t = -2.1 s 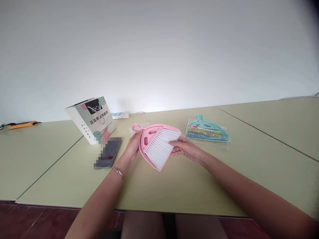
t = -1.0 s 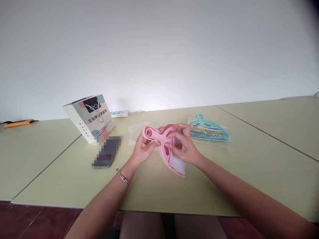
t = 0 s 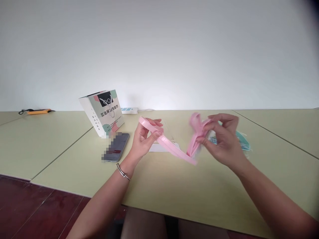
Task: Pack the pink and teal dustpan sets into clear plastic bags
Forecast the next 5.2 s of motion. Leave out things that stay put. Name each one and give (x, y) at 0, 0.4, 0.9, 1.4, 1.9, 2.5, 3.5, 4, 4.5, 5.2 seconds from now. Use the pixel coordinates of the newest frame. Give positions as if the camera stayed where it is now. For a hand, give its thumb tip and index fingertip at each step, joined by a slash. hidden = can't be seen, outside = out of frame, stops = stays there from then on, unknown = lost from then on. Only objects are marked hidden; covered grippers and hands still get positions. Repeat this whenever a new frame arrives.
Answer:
pink dustpan: (168, 144) (153, 127) (148, 130) (141, 130) (147, 130) stops
pink brush with white bristles: (198, 136) (191, 130) (179, 132) (178, 140) (177, 146) (180, 129) (179, 133) stops
teal dustpan: (239, 140) (239, 140) (239, 140) (239, 140) (239, 140) (239, 140) (221, 133) (210, 135) (193, 136) (177, 130)
teal brush with blue bristles: (225, 133) (225, 133) (225, 133) (225, 133) (225, 133) hidden (221, 132) (210, 133) (193, 134) (176, 129)
colorful label card with white back: (160, 148) (160, 148) (160, 148) (160, 148) (162, 149) (164, 151) (170, 155) (211, 142) (195, 155) (195, 155)
colorful label card with white back: (225, 137) (225, 137) (225, 137) (225, 137) (225, 137) hidden (219, 135) (210, 135) (195, 133) (179, 129)
clear plastic bag: (240, 145) (240, 145) (240, 145) (240, 145) (240, 145) (240, 145) (222, 139) (212, 140) (198, 142) (181, 134)
left hand: (164, 134)/(160, 128) (150, 125)/(141, 122) (145, 131)/(147, 132) (154, 140)/(158, 139) (161, 154)/(159, 150) (154, 150)/(157, 152) (163, 144)/(167, 145) (194, 147)/(194, 150) (168, 128)/(161, 121) (158, 129)/(152, 130)
right hand: (193, 138)/(198, 135) (194, 120)/(190, 124) (181, 121)/(178, 125) (177, 129)/(175, 133) (173, 148)/(178, 141) (177, 128)/(168, 130) (221, 142)/(238, 136) unknown

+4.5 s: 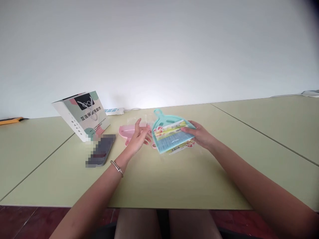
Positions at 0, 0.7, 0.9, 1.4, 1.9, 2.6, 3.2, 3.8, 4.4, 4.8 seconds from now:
teal dustpan: (171, 132) (153, 128) (157, 129) (177, 118) (158, 133) (162, 128) (130, 127) (128, 130) (127, 132) (126, 134)
teal brush with blue bristles: (170, 130) (152, 128) (156, 128) (175, 118) (156, 132) (165, 128) (183, 119) (156, 132) stops
colorful label card with white back: (171, 129) (151, 127) (160, 130) (170, 151) stops
clear plastic bag: (174, 137) (157, 131) (157, 131) (118, 123) (118, 132) stops
left hand: (149, 127)/(143, 120) (139, 129)/(135, 130) (144, 130)/(138, 133) (111, 130)/(101, 127) (142, 131)/(143, 120) (164, 149)/(159, 134) (143, 137)/(132, 131) (126, 142)/(135, 139) (126, 140)/(131, 143) (136, 141)/(134, 143)
right hand: (180, 129)/(181, 125) (166, 132)/(167, 133) (171, 130)/(170, 131) (186, 123)/(188, 123) (171, 133)/(167, 132) (168, 137)/(164, 132) (180, 128)/(176, 124) (163, 135)/(152, 139) (160, 143)/(155, 141) (162, 142)/(156, 140)

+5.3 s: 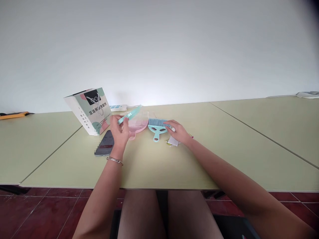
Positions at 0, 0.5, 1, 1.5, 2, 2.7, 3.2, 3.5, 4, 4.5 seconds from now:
teal dustpan: (131, 115) (162, 147) (154, 143) (156, 139) (156, 140) (155, 142) (156, 145) (158, 145) (157, 151) (158, 145)
teal brush with blue bristles: (159, 127) (162, 126) (162, 126) (162, 126) (160, 127) (180, 111) (160, 141) (159, 141) (157, 145) (158, 141)
left hand: (126, 118)/(124, 122) (137, 122)/(128, 132) (144, 122)/(143, 118) (148, 131)/(149, 125) unknown
right hand: (167, 127)/(162, 125) (160, 131)/(156, 130) (162, 131)/(166, 132) (169, 124)/(173, 130) (168, 131)/(165, 124) (190, 108)/(187, 112) (161, 132)/(166, 137) (160, 131)/(168, 134) (156, 134)/(152, 135) (168, 125)/(166, 127)

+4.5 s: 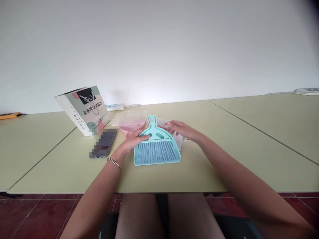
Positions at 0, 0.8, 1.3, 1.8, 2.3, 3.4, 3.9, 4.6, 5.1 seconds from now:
teal dustpan: (156, 145) (155, 144) (151, 131) (152, 128) (165, 125) (166, 126) (161, 132) stops
teal brush with blue bristles: (156, 142) (154, 141) (148, 129) (148, 126) (161, 123) (165, 124) (159, 130) (160, 131) (160, 128)
colorful label card with white back: (178, 138) (180, 133) (152, 134) (152, 130) (166, 123) (170, 123) (163, 127) stops
clear plastic bag: (124, 119) (124, 119) (124, 119) (124, 119) (124, 119) (127, 121) (128, 113) (140, 121) (147, 119)
left hand: (152, 136)/(151, 127) (151, 135)/(150, 127) (144, 125)/(143, 125) (148, 129)/(144, 123) (144, 127)/(144, 124) (129, 123)/(128, 125) (135, 122)/(135, 124) (137, 125)/(138, 123) (148, 131)/(150, 131)
right hand: (167, 124)/(165, 127) (181, 126)/(184, 125) (151, 146)/(146, 144) (150, 146)/(150, 130) (167, 122)/(167, 120) (169, 122)/(169, 120) (162, 127)/(162, 125) stops

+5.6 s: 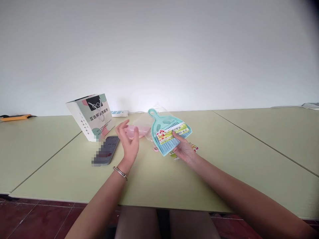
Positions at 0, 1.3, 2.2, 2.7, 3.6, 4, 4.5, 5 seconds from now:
pink dustpan: (137, 132) (137, 132) (137, 132) (137, 132) (137, 132) (137, 132) (136, 132) (181, 145)
teal dustpan: (168, 132) (163, 137) (157, 129) (161, 125) (171, 131) (200, 127) (207, 132) (207, 132)
teal brush with blue bristles: (167, 130) (162, 136) (157, 128) (161, 124) (170, 129) (200, 125) (207, 131) (207, 131)
colorful label card with white back: (172, 133) (164, 136) (158, 128) (163, 125) (173, 130) (200, 127) (208, 133) (208, 133)
clear plastic bag: (161, 121) (163, 133) (158, 132) (161, 128) (171, 133) (199, 128) (206, 133) (206, 133)
left hand: (138, 130)/(133, 123) (152, 142)/(152, 135) (144, 131)/(143, 138) (151, 135)/(148, 135) (149, 132)/(151, 133) (152, 141)/(152, 141) (135, 140)/(128, 136) (153, 143)/(156, 137)
right hand: (172, 133)/(171, 130) (170, 135)/(172, 135) (168, 147)/(165, 132) (172, 133)/(171, 133) (183, 125)/(182, 123) (211, 127)/(211, 124) (212, 132)/(218, 126) (192, 120)/(183, 128)

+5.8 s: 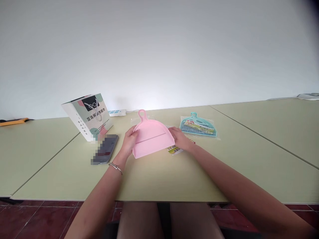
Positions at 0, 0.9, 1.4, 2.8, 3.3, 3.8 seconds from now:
pink dustpan: (151, 137) (140, 128) (156, 141) (161, 151) (156, 145) (150, 137)
pink brush with white bristles: hidden (171, 125) (157, 139) (163, 147) (155, 140) (149, 134)
colorful label card with white back: (176, 149) (176, 149) (176, 149) hidden (187, 151) (194, 116)
left hand: (140, 132)/(142, 127) (128, 126)/(128, 120) (155, 134)/(154, 129) (159, 138)/(159, 140) (151, 133)/(150, 136) (142, 130)/(140, 131)
right hand: (168, 136)/(164, 133) (183, 119)/(182, 118) (163, 132)/(164, 131) (160, 134)/(162, 139) (192, 154)/(193, 145) (180, 119)/(183, 126)

